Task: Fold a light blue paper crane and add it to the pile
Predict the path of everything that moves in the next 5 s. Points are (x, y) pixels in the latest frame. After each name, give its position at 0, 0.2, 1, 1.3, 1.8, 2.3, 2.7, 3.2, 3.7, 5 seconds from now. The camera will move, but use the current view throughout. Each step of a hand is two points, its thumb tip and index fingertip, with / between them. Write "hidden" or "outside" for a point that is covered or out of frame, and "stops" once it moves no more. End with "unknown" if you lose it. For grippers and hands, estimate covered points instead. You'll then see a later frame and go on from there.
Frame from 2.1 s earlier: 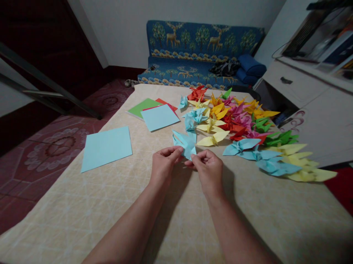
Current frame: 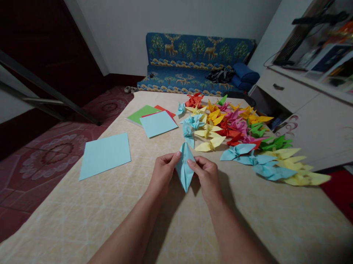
partly folded light blue paper crane: (185, 166) (186, 169) (187, 175) (193, 162) (185, 153) (186, 151) (191, 150) (186, 159) (187, 164) (185, 166)
left hand: (184, 153)/(185, 161) (188, 155)/(187, 157) (187, 155)/(186, 158) (195, 166)/(190, 158) (186, 156)/(185, 157) (188, 158)/(187, 155) (177, 149)/(182, 150) (184, 154)/(181, 153) (186, 155)/(185, 157) (185, 155)/(173, 150)
right hand: (188, 160)/(188, 164) (192, 157)/(190, 159) (186, 163)/(187, 164) (197, 154)/(198, 156) (191, 157)/(191, 159) (195, 157)/(198, 152) (196, 156)/(194, 158) (188, 160)/(193, 152) (192, 157)/(195, 159) (187, 158)/(192, 155)

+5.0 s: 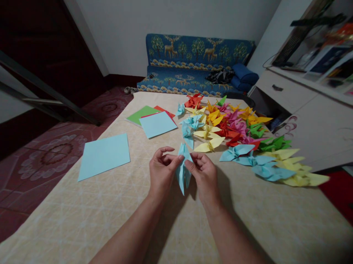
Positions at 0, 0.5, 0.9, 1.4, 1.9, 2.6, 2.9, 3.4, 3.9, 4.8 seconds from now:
partly folded light blue paper crane: (184, 167) (183, 164) (185, 164) (180, 160) (182, 162) (191, 153) (190, 152) (193, 151) (189, 150) (190, 165)
left hand: (185, 156)/(173, 151) (180, 154)/(170, 151) (183, 155)/(174, 150) (180, 153)/(177, 154) (185, 155)/(179, 154) (188, 159)/(184, 162) (182, 156)/(180, 158) (188, 159)/(186, 159) (189, 162)/(187, 155) (191, 160)/(187, 159)
right hand: (186, 159)/(191, 156) (185, 160)/(193, 158) (188, 159)/(193, 162) (189, 161)/(187, 153) (190, 161)/(191, 158) (195, 161)/(200, 151) (199, 159)/(207, 150) (197, 161)/(218, 145) (195, 160)/(206, 146) (193, 158)/(193, 155)

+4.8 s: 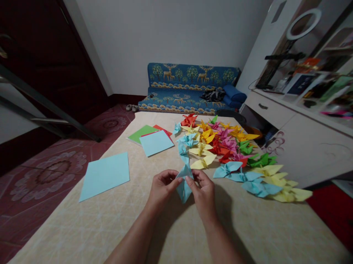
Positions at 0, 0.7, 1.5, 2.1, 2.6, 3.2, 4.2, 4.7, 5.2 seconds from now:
partly folded light blue paper crane: (184, 183) (165, 210) (165, 214) (164, 222) (169, 253) (167, 242) (166, 226) (166, 222) (166, 223)
left hand: (184, 179)/(181, 177) (162, 239)/(167, 244) (158, 219)/(159, 214) (156, 224)/(151, 230) outside/(175, 256) (169, 258)/(171, 250) (159, 238)/(164, 231) (163, 234)/(162, 227) (164, 228)/(164, 224)
right hand: (187, 177)/(187, 174) (178, 204)/(171, 213) (190, 218)/(184, 208) (183, 226)/(182, 208) (180, 223)/(180, 226) (194, 218)/(190, 213) (178, 231)/(171, 225) (174, 225)/(173, 224) (175, 224)/(173, 229)

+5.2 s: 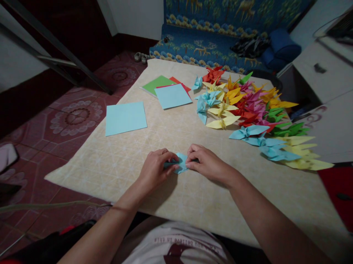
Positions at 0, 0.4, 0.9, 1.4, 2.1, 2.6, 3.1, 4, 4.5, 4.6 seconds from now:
left hand: (179, 165)/(178, 163) (180, 167)/(176, 168) (180, 167)/(176, 167) (180, 167)/(176, 168) (179, 169)/(175, 169) (178, 168)/(175, 169) (178, 168)/(175, 170) (169, 164)/(169, 165) (168, 162)/(161, 152) (171, 162)/(163, 149)
right hand: (188, 165)/(186, 167) (189, 164)/(190, 167) (190, 166)/(192, 166) (194, 166)/(194, 165) (202, 162)/(202, 163) (185, 201)/(179, 172) (184, 195)/(186, 167) (176, 195)/(179, 171) stops

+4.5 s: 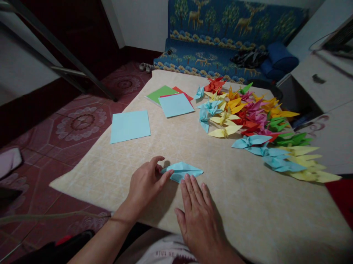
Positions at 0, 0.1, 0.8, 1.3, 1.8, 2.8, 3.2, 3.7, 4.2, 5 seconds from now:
partly folded light blue paper crane: (181, 172) (181, 172) (181, 172) (182, 171) (182, 171) (185, 171) (193, 181) (204, 209) (197, 189) (181, 186)
left hand: (171, 171)/(164, 161) (174, 171)/(166, 158) (169, 174)/(177, 160) (190, 203)/(189, 170) (184, 200)/(188, 171) (169, 180)/(179, 175) (186, 189)/(186, 184) (199, 191)/(192, 191) (183, 182)/(175, 170) (176, 168)/(173, 158)
right hand: (176, 207)/(181, 182) (177, 207)/(181, 182) (176, 208)/(181, 182) (180, 206)/(181, 182) (179, 204)/(181, 170) (210, 194)/(209, 178) (211, 193)/(208, 169) (200, 187)/(195, 188) (200, 182)/(198, 177) (192, 188)/(194, 191)

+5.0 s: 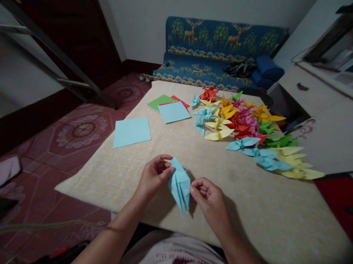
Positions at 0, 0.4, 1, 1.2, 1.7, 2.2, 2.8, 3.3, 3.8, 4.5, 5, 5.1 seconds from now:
partly folded light blue paper crane: (180, 185) (173, 181) (176, 179) stops
left hand: (175, 168)/(171, 159) (180, 167)/(193, 163) (169, 186)/(176, 183) (175, 187)/(176, 184) (177, 183)/(176, 188) (177, 183)/(176, 188) (177, 183)/(175, 189) (177, 184)/(175, 188) (178, 184)/(174, 189) (178, 182)/(176, 188) (175, 183)/(174, 180) (173, 184)/(177, 179)
right hand: (190, 187)/(192, 189) (191, 186)/(189, 186) (190, 177)/(182, 176) (188, 175)/(185, 178) (188, 174)/(187, 178) (187, 178)/(184, 179) (186, 177)/(187, 179) (193, 173)/(194, 174) (186, 173)/(186, 174) (185, 177)/(189, 178) (191, 176)/(192, 176) (193, 176)/(193, 175)

